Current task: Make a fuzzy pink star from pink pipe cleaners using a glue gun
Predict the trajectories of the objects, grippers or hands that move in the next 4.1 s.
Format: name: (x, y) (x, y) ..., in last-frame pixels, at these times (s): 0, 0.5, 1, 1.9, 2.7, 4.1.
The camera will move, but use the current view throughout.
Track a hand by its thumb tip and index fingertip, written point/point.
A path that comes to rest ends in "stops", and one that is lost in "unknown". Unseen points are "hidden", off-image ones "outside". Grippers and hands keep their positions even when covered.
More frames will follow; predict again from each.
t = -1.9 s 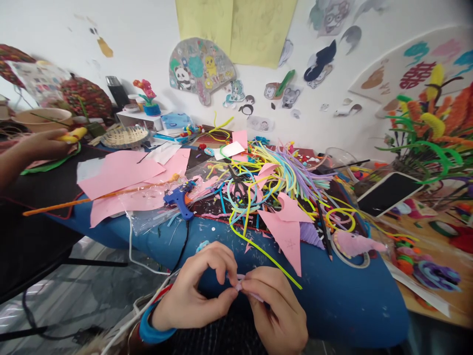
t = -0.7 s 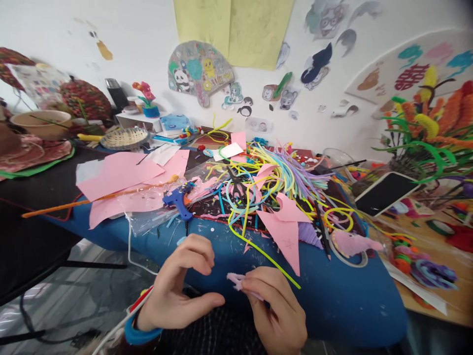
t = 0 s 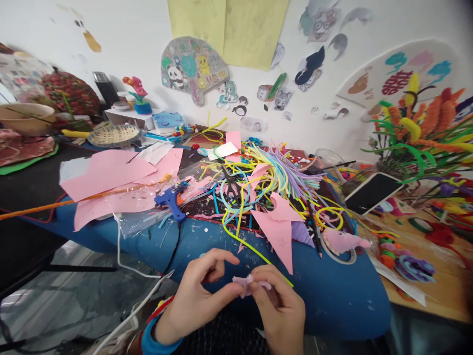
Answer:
pink pipe cleaner star: (248, 284) (252, 273) (253, 275) (249, 282) (244, 283) (245, 284)
left hand: (235, 281)/(233, 265) (257, 280)/(252, 282) (251, 278)/(250, 286) (246, 289)/(250, 285) (235, 286)/(240, 290) (196, 246)/(199, 263)
right hand: (252, 281)/(248, 288) (257, 273)/(255, 278) (253, 275)/(252, 279) (258, 287)/(248, 285) (255, 287)/(245, 289) (250, 279)/(246, 286)

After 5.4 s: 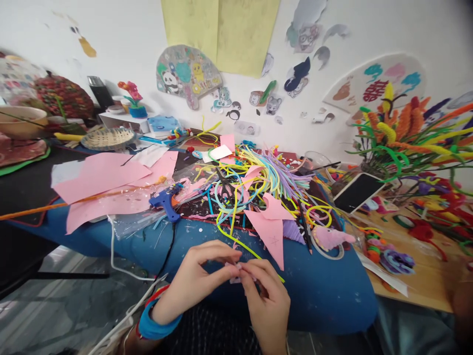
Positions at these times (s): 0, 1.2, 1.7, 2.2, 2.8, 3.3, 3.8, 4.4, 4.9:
pink pipe cleaner star: (238, 271) (237, 271) (242, 278) (235, 278) (228, 261) (218, 264) (208, 248) (203, 250) (212, 245)
left hand: (238, 266)/(242, 258) (229, 260)/(226, 268) (226, 283)/(232, 284) (220, 279)/(217, 287) (227, 265)/(226, 263) (224, 262)/(219, 276) (217, 252)/(215, 250) (204, 244)/(208, 257) (210, 252)/(209, 249)
right hand: (243, 269)/(237, 270) (245, 274)/(240, 275) (246, 290)/(242, 286) (243, 285)/(237, 287) (236, 261)/(229, 262) (227, 259)/(225, 258) (216, 241)/(213, 246) (208, 239)/(205, 244) (221, 238)/(218, 239)

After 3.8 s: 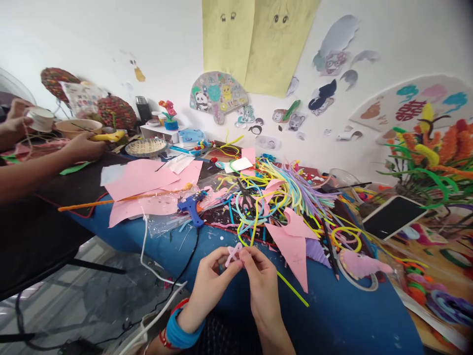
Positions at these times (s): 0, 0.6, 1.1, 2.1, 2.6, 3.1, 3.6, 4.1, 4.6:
pink pipe cleaner star: (234, 255) (231, 257) (239, 253) (243, 250) (244, 254) (245, 258) (248, 258) (250, 256) (253, 260)
left hand: (244, 261)/(240, 259) (233, 251)/(235, 264) (239, 260)/(236, 257) (238, 252)/(238, 259) (242, 255)/(235, 264) (240, 251)/(239, 263) (239, 247)/(240, 265) (241, 249)/(240, 267) (243, 249)/(244, 266)
right hand: (243, 249)/(239, 255) (236, 246)/(232, 251) (248, 247)/(243, 248) (246, 255)/(244, 248) (245, 262)/(245, 246) (249, 255)/(243, 259) (248, 259)/(245, 256) (253, 259)/(250, 253) (256, 256)/(252, 251)

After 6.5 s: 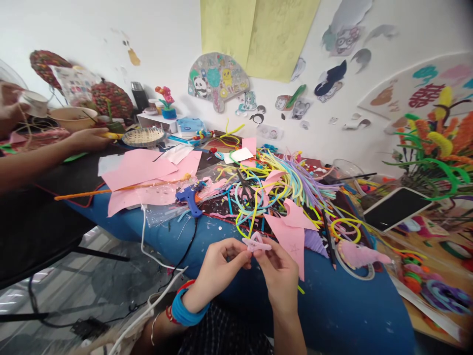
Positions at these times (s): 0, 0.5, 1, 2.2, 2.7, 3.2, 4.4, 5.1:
pink pipe cleaner star: (256, 245) (255, 248) (271, 253) (259, 254) (259, 254) (254, 252) (253, 258) (253, 256)
left hand: (255, 252)/(249, 258) (256, 253)/(248, 262) (257, 264)/(256, 244) (256, 261)/(255, 281) (256, 261)/(251, 276) (247, 251)/(244, 271) stops
right hand: (257, 248)/(257, 241) (255, 251)/(257, 238) (266, 252)/(266, 256) (260, 258)/(250, 259) (259, 257)/(251, 265) (261, 255)/(260, 246) (261, 253)/(256, 255) (260, 254)/(259, 250)

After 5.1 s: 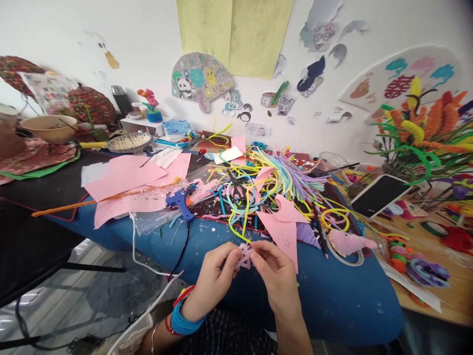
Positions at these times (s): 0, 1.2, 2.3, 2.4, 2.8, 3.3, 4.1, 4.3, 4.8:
pink pipe cleaner star: (245, 255) (236, 245) (139, 214) (142, 213) (158, 211) (201, 220) (195, 218) stops
blue glue gun: (180, 202) (180, 202) (178, 194) (183, 190) (223, 204) (234, 229) (228, 252) (230, 253) (234, 251)
left hand: (239, 249)/(237, 272) (234, 249)/(234, 262) (147, 218)/(154, 220) (147, 218)/(155, 218) (160, 217)/(167, 221) (195, 224)/(201, 241) (190, 225)/(196, 241) (190, 225)/(198, 241) (193, 224)/(200, 240)
right hand: (251, 252)/(250, 248) (245, 249)/(246, 242) (181, 206)/(187, 198) (187, 203)/(190, 195) (222, 206)/(216, 206) (217, 233)/(219, 233) (221, 265)/(217, 268) stops

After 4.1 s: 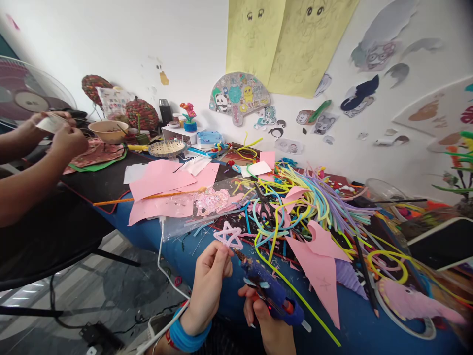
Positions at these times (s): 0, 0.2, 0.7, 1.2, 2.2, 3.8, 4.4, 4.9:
pink pipe cleaner star: (228, 236) (229, 237) (230, 236) (240, 243) (256, 268) (248, 253) stops
blue glue gun: (271, 290) (270, 289) (273, 287) (294, 297) (296, 285) (287, 313) (287, 311) (275, 286)
left hand: (224, 244)/(226, 261) (224, 244)/(229, 262) (227, 244)/(231, 262) (232, 248)/(236, 268) (241, 279)/(248, 277) (238, 266)/(239, 269) stops
right hand: (255, 299)/(245, 298) (252, 294)/(242, 295) (249, 293)/(242, 296) (259, 285)/(261, 290) (261, 273)/(268, 274) (260, 317)/(262, 318) (261, 312)/(261, 317) unknown

